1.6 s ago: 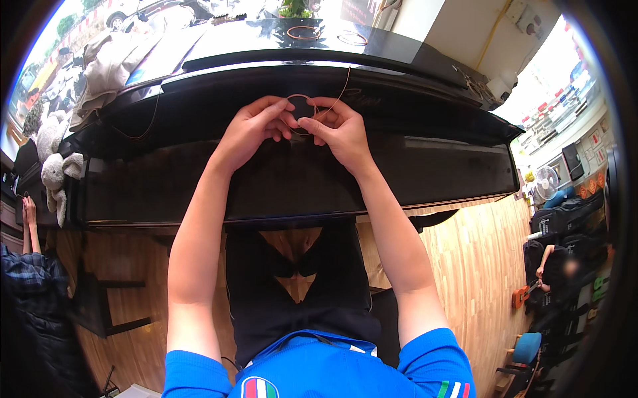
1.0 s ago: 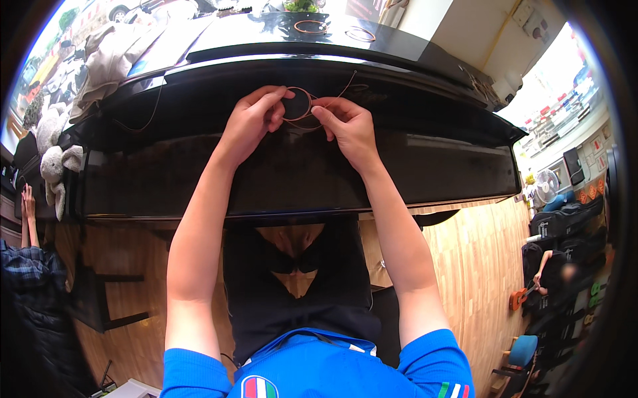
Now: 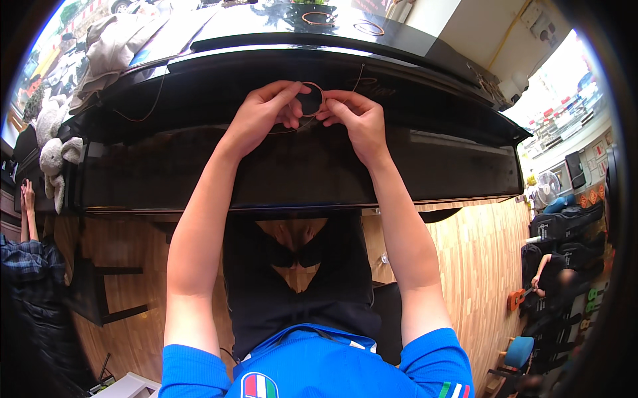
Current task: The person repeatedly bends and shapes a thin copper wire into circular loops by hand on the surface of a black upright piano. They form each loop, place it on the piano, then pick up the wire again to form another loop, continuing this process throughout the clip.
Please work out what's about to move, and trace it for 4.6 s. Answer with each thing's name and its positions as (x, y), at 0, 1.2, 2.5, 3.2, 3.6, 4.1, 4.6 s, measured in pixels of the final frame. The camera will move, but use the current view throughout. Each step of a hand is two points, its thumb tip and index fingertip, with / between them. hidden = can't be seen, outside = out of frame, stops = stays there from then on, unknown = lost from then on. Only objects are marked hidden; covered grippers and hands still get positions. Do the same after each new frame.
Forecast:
copper wire: (309, 100) (314, 107) (313, 99) (318, 112) (314, 112) stops
left hand: (297, 86)/(309, 92) (304, 92)/(314, 95) (295, 85)/(305, 86) (309, 98)/(314, 100) (305, 93)/(312, 95) stops
right hand: (331, 99)/(323, 93) (318, 108)/(322, 104) (331, 101)/(320, 111) (324, 102)/(319, 93) (328, 100)/(318, 89) (324, 106)/(317, 92) (321, 106)/(316, 96)

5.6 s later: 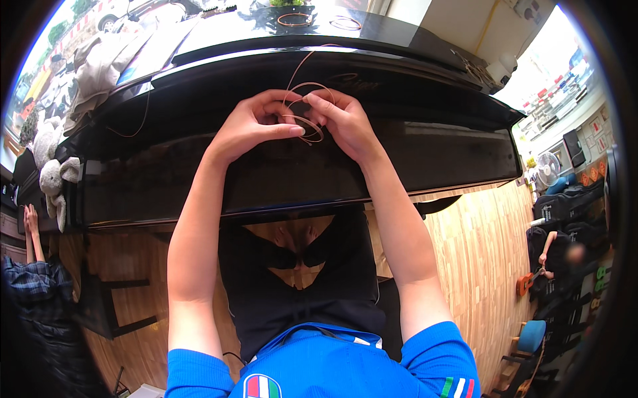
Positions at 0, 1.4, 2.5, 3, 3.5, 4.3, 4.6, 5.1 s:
copper wire: (306, 111) (304, 108) (298, 108) (299, 108) (296, 122) (291, 128) (283, 123) (296, 124)
left hand: (299, 121)/(298, 104) (298, 143)/(304, 120) (293, 122)/(295, 117) (279, 102)/(288, 102) (282, 114)/(311, 105) (245, 87)/(285, 76) (220, 71)/(294, 78) (234, 83)/(279, 84)
right hand: (314, 99)/(303, 100) (321, 90)/(311, 95) (318, 91)/(309, 94) (316, 99)/(311, 101) (317, 110)/(316, 114) (315, 102)/(311, 106) (319, 100)/(312, 104) (319, 97)/(314, 101)

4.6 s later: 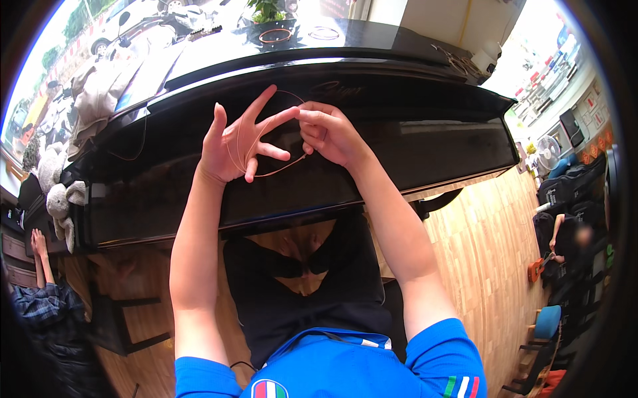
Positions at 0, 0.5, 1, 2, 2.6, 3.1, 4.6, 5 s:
copper wire: (271, 137) (284, 137) (300, 145) (359, 220) (361, 236) (239, 242) (129, 144) (140, 138)
left hand: (208, 94)/(279, 93) (222, 103)/(265, 100) (258, 115)/(282, 116) (292, 289)/(295, 275) (371, 247)/(374, 196) (130, 274)/(152, 286) (101, 209)/(119, 206) (123, 171)/(139, 163)
right hand: (303, 112)/(297, 116) (303, 109)/(300, 112) (335, 130)/(333, 138) (506, 212)/(484, 218) (388, 238)/(376, 230) (430, 179)/(434, 169) outside (207, 37)/(206, 36)

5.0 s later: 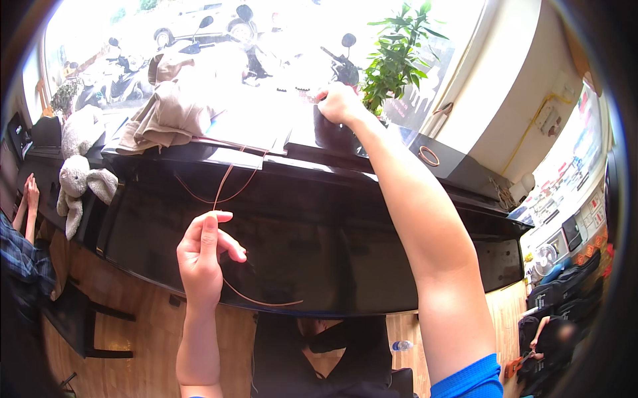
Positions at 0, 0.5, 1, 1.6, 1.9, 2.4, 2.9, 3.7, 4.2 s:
copper wire: (223, 179) (234, 189) (242, 184) (235, 168) (230, 183) (232, 224) (261, 234) (244, 177) (235, 168)
left hand: (208, 218)/(227, 216) (241, 222)/(244, 224) (256, 215)/(243, 217) (247, 186)/(233, 192) (237, 213)/(225, 218) (248, 293)/(248, 301) (313, 311)/(307, 316) (256, 200)/(236, 206) (251, 191)/(235, 195)
right hand: (321, 104)/(316, 100) (337, 131)/(335, 115) (366, 185)/(370, 166) (356, 200)/(369, 172) (355, 200)/(368, 172) unknown

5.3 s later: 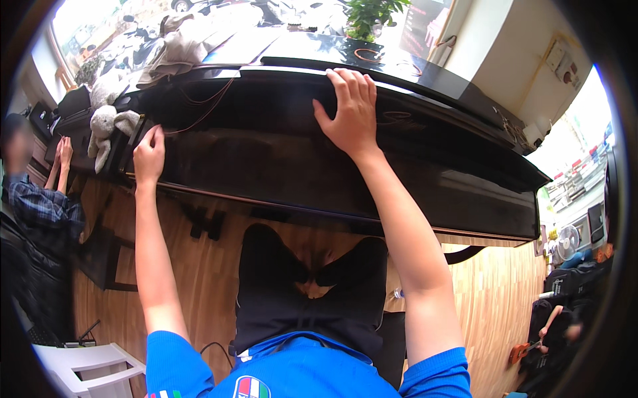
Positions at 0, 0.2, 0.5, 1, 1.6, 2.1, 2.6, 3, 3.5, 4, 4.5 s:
copper wire: (211, 109) (213, 109) (215, 102) (211, 94) (210, 124) (209, 153) (218, 126) stops
left hand: (158, 129)/(157, 127) (172, 118)/(166, 113) (186, 109)/(176, 108) (190, 106)/(189, 104) (198, 165)/(200, 159) (206, 241)/(208, 236) (201, 225)/(199, 219) (206, 167)/(193, 149) (318, 119)/(322, 129) (353, 121)/(344, 134) (361, 123)/(348, 139)

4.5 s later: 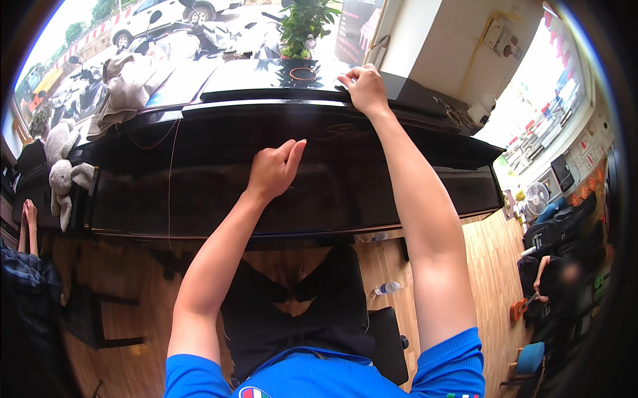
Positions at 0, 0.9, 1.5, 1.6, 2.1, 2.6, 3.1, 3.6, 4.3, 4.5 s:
coiled copper wire: (346, 80) (290, 153) (292, 148) (291, 148) (287, 147) (289, 151) (285, 148) (291, 151) stops
left hand: (302, 143)/(293, 161) (287, 141)/(287, 135) (286, 140)/(285, 137) (284, 140)/(283, 136) (275, 133)/(278, 132) (281, 142)/(283, 138) (284, 144)/(279, 127) (283, 141)/(280, 138) (285, 142)/(288, 140) (285, 140)/(285, 138)
right hand: (339, 77)/(345, 77) (296, 142)/(295, 138) (300, 139)/(299, 136) (298, 139)/(297, 136) (296, 138)/(294, 138) (292, 145)/(289, 142) (290, 149)/(292, 143) (296, 145)/(301, 141) stops

